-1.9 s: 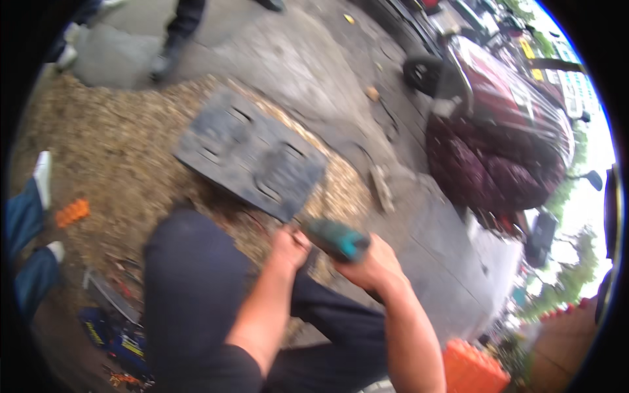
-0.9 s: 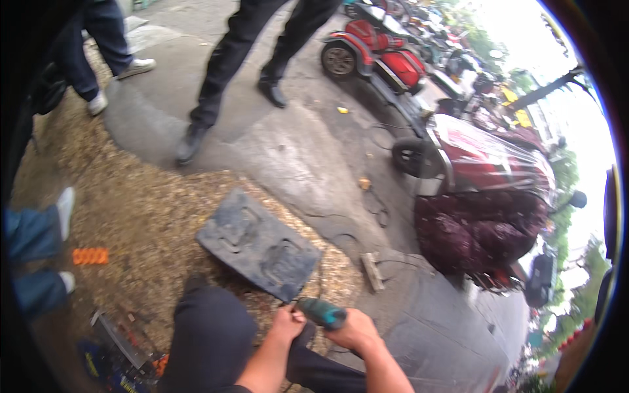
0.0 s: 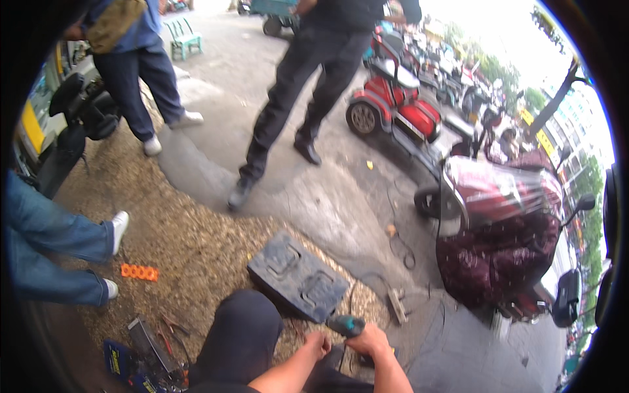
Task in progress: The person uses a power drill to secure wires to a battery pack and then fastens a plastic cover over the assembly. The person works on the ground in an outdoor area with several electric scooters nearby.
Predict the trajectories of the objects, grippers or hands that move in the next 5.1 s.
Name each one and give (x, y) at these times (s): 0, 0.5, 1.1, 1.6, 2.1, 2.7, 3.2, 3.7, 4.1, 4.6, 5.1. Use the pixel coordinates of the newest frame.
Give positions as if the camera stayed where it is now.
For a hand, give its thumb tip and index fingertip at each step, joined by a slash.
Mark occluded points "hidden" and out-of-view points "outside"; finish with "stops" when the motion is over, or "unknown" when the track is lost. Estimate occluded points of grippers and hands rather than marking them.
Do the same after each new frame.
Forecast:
teal cordless power drill: (346, 325) (342, 328) (371, 337) (387, 329) (382, 339) (391, 342) (390, 337) (385, 312) (382, 305) (375, 292) (373, 286)
left hand: (326, 332)/(325, 333) (313, 322)/(314, 321) (310, 318)/(313, 318) (312, 307)/(311, 307) (323, 293)/(322, 294) (338, 297)/(339, 299) (345, 301)/(349, 303) (342, 296)/(348, 294) (342, 297)/(348, 294) (344, 306)/(346, 305) (336, 256)/(339, 253)
right hand: (349, 341)/(354, 334) (350, 338)/(353, 331) (365, 354)/(372, 342) (376, 347)/(383, 334) (371, 357)/(377, 341) (378, 356)/(383, 345) (381, 351)/(388, 342) (381, 324)/(386, 321) (382, 319)/(387, 315) (377, 308)/(380, 303) (372, 306)/(377, 296)

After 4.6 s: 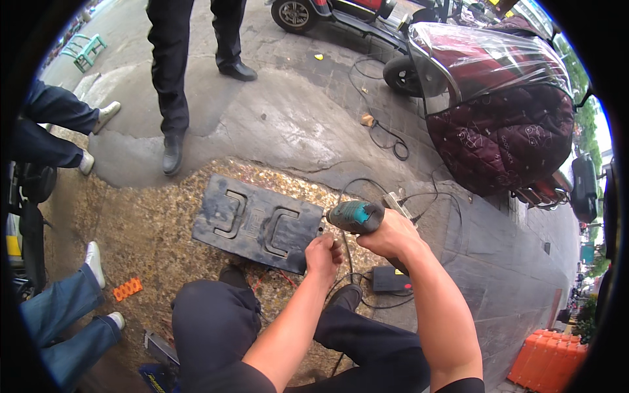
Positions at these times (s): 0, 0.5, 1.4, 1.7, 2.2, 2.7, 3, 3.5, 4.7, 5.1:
teal cordless power drill: (356, 216) (353, 206) (353, 206) (350, 207) (354, 203) (358, 201) (356, 204) (352, 205) (352, 204) (353, 197)
left hand: (329, 238)/(331, 236) (261, 198)/(267, 188) (274, 244)/(263, 213) (258, 222)/(240, 181) (196, 179)/(176, 141) (295, 255)/(292, 215) (278, 247)/(271, 209) (265, 244)/(258, 207) (271, 243)/(262, 207) (266, 235)/(255, 200)
right hand: (364, 240)/(368, 229) (359, 233)/(364, 216) (359, 233)/(363, 220) (358, 231)/(360, 221) (360, 231)/(364, 217) (361, 228)/(365, 214) (360, 229)/(364, 217) (359, 233)/(362, 220) (358, 231)/(363, 219) (360, 222)/(365, 211)

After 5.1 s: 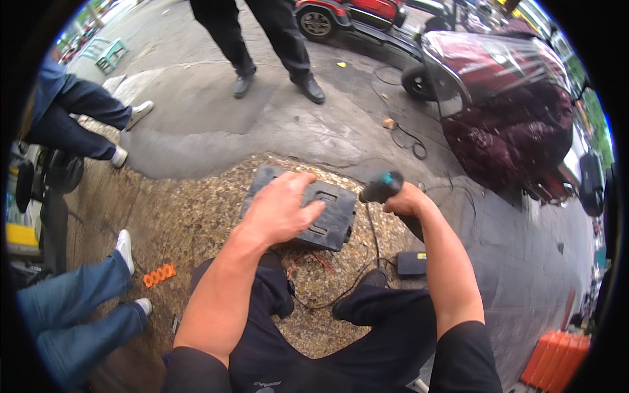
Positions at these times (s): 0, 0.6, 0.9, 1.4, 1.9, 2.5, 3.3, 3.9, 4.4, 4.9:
teal cordless power drill: (382, 187) (382, 191) (380, 196) (378, 200) (380, 199) (378, 241) (375, 243) (370, 236) stops
left hand: (319, 206)/(309, 180) (54, 91)/(105, 54) unknown
right hand: (389, 207)/(392, 199) (386, 213)/(387, 200) (388, 216)/(389, 200) (386, 216)/(389, 206) (388, 216)/(392, 204) (383, 261)/(386, 244) (381, 258)/(388, 240) (375, 255)/(375, 238) stops

